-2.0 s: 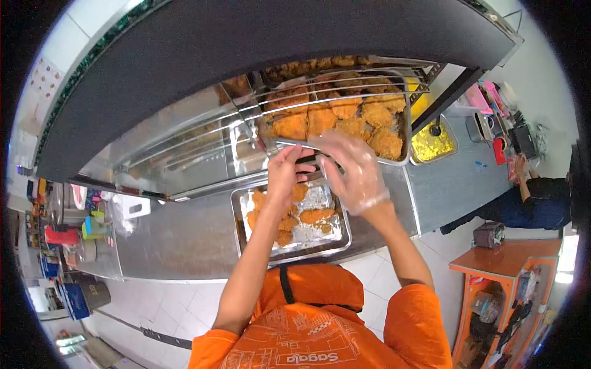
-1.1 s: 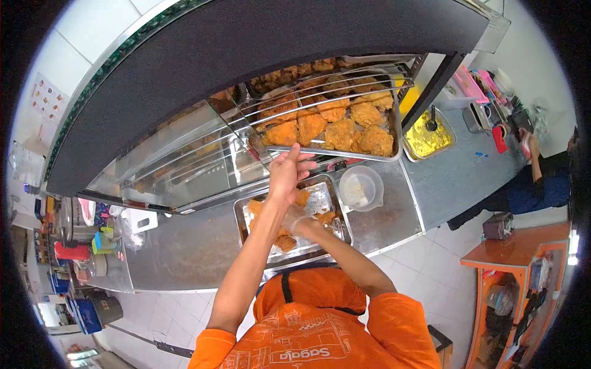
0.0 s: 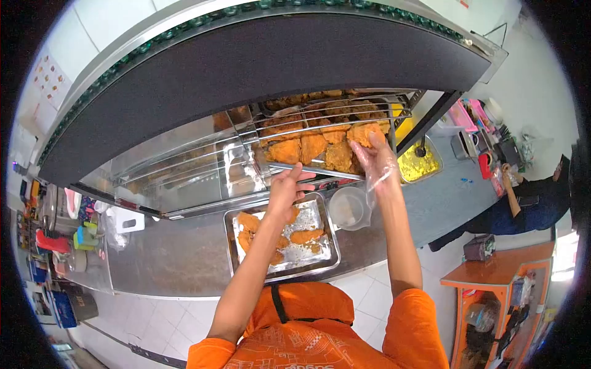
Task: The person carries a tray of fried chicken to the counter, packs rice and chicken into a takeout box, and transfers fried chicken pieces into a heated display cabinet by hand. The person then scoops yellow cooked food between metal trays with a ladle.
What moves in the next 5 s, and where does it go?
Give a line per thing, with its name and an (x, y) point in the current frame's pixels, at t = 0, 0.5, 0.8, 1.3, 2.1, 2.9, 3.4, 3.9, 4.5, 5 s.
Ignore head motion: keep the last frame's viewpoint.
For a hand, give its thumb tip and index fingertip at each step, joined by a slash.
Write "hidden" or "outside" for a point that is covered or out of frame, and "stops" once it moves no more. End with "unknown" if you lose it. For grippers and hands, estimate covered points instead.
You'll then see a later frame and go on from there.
large fried chicken piece: (365, 135) (336, 134) (332, 135) (332, 135) (332, 135) (332, 135) (332, 135) (332, 135) (332, 135) hidden
round fried chicken piece: (291, 214) (291, 214) (291, 214) (290, 214) (393, 219) (367, 118) hidden hidden hidden hidden
left hand: (299, 162)/(304, 172) (298, 164)/(305, 174) (296, 167)/(303, 175) (291, 162)/(296, 170) (320, 167)/(322, 182) (346, 178)/(343, 190) (347, 178)/(343, 191) (354, 167)/(357, 178) (302, 160)/(310, 166) (327, 153)/(338, 157)
right hand: (369, 135)/(370, 134) (350, 139)/(349, 131) (295, 222)/(294, 212) (287, 223)/(290, 204) (401, 223)/(390, 206) (367, 132)/(372, 121) (347, 116)/(348, 114) (355, 133)/(345, 120) (334, 227)/(332, 225) (256, 240)/(248, 234)

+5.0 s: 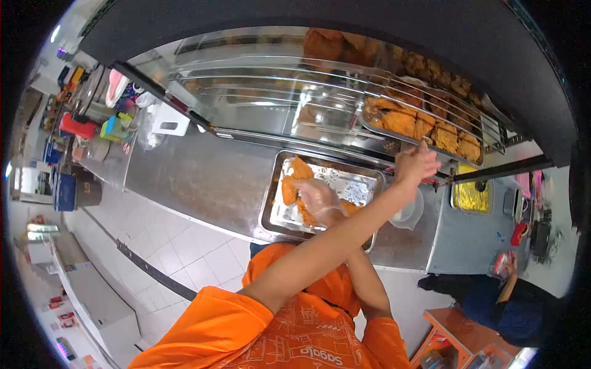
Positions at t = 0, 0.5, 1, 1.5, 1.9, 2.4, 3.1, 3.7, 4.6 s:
oblong fried chicken piece: (289, 190) (293, 187) (377, 192) (386, 101) hidden hidden hidden (384, 110) (384, 110)
triangular fried chicken piece: (301, 169) (301, 169) (301, 169) (301, 169) (301, 169) (301, 169) (301, 169) (301, 169) (355, 202)
left hand: (424, 143)/(429, 152) (312, 134)/(315, 136) (268, 149)/(275, 152) (329, 186)/(332, 188) (322, 192)/(325, 192) (325, 197)/(326, 196) (326, 206)/(325, 203) (277, 218)/(277, 215) (307, 183)/(307, 182)
right hand: (304, 193)/(298, 184) (288, 184)/(292, 177) (398, 200)/(385, 180) (381, 129)/(379, 110) (371, 106)/(370, 104) (367, 103)/(360, 94) (366, 94)/(364, 84) (374, 167)/(370, 155) (368, 197)/(350, 188)

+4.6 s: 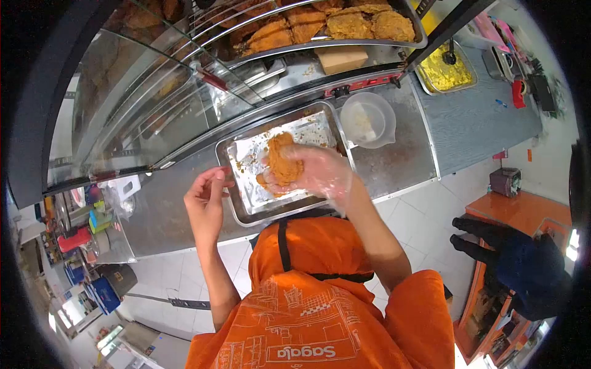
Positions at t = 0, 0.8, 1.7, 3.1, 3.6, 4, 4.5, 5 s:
triangular fried chicken piece: (284, 159) (294, 8) (264, 26) hidden hidden hidden hidden hidden
fried chicken drumstick: (313, 158) (313, 158) (313, 158) (232, 43) (249, 47) stops
fried chicken drumstick: (278, 170) (278, 170) (278, 170) (278, 170) (278, 170) (276, 173) (290, 44) (272, 34)
left hand: (219, 173)/(224, 169) (222, 200)/(225, 197) (230, 207)/(234, 204) (231, 208)/(233, 205) (229, 207)/(231, 204) (233, 208)/(235, 206) (230, 210)/(232, 207) (225, 217)/(228, 214)
right hand: (289, 147)/(269, 147) (272, 13)/outside (318, 52)/(316, 40) (221, 50)/(238, 40) (276, 160)/(262, 150) (281, 176)/(272, 161) (300, 65)/(305, 33) (266, 120)/(269, 95)

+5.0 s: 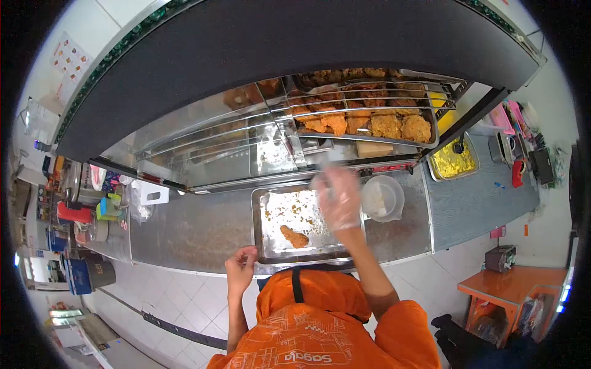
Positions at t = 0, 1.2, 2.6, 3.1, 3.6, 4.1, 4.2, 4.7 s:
fried chicken drumstick: (295, 237) (315, 195) (297, 212) (297, 212) (309, 213) (315, 215) stops
white-handled kitchen knife: hidden (167, 189) (232, 229) (283, 232) (269, 224) (278, 223) (280, 208) (342, 141)
left hand: (253, 252)/(255, 250) (224, 233)/(226, 232) (264, 275)/(271, 272) (291, 224)/(287, 216) (299, 218)/(299, 208) (301, 215)/(304, 207) (301, 215)/(304, 206) (292, 224)/(293, 212)
right hand: (317, 185)/(325, 169) (313, 208)/(319, 193) (252, 243)/(258, 254) (348, 258)/(347, 251) (343, 249)/(336, 235) (350, 257)/(348, 238) (364, 262)/(364, 235) (432, 183)/(422, 159)

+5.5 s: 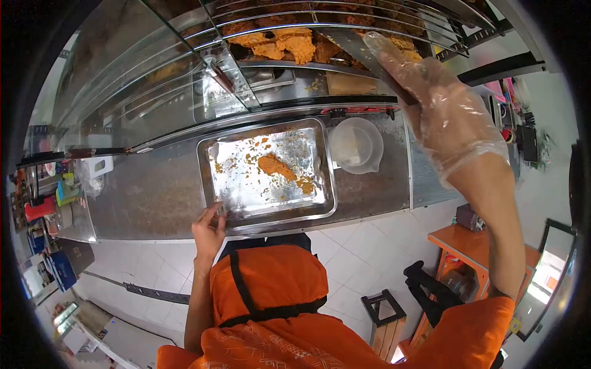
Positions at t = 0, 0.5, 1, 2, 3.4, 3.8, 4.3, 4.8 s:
metal tray full of fried chicken: (328, 39) (328, 39) (328, 39) (328, 39) (328, 39) (328, 39) (341, 39) (335, 39)
fried chicken drumstick: (275, 167) (275, 167) (275, 167) (275, 167) (331, 101) (358, 29) (329, 49) hidden
white-handled kitchen knife: (379, 69) (384, 69) (376, 186) (66, 173) hidden hidden hidden hidden
left hand: (223, 216)/(221, 204) (226, 219)/(225, 207) (211, 222)/(201, 202) (168, 279)/(164, 277) (231, 299)/(235, 300) (233, 289)/(237, 291) (222, 280)/(224, 279) (225, 208)/(247, 213)
right hand: (410, 93)/(393, 61) (398, 98)/(392, 81) (386, 234)/(388, 210) (95, 174)/(91, 163) (338, 117)/(348, 92) (372, 64)/(380, 49) (397, 56)/(387, 70) (239, 228)/(244, 186)

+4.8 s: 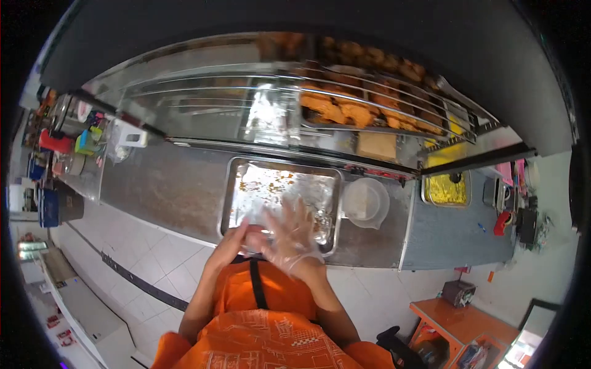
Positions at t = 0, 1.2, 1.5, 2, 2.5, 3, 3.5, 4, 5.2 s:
sliding glass cabinet door: (203, 101) (203, 101) (203, 101) (203, 101) (203, 101) (203, 101) (203, 101) (203, 93) (371, 111)
left hand: (247, 220)/(261, 232) (125, 146)/(128, 146) (155, 100)/(155, 99) (160, 116)/(161, 118) (149, 107)/(154, 105) (169, 195)/(166, 186) (255, 176)/(250, 146) (303, 153)/(294, 128) (450, 197)/(447, 168)
right hand: (257, 239)/(271, 207) (176, 214)/(176, 206) (182, 214)/(182, 206) (193, 220)/(195, 210) (273, 156)/(278, 145) (337, 44)/(349, 39) (371, 207)/(366, 191) outside (363, 282)/(366, 278)

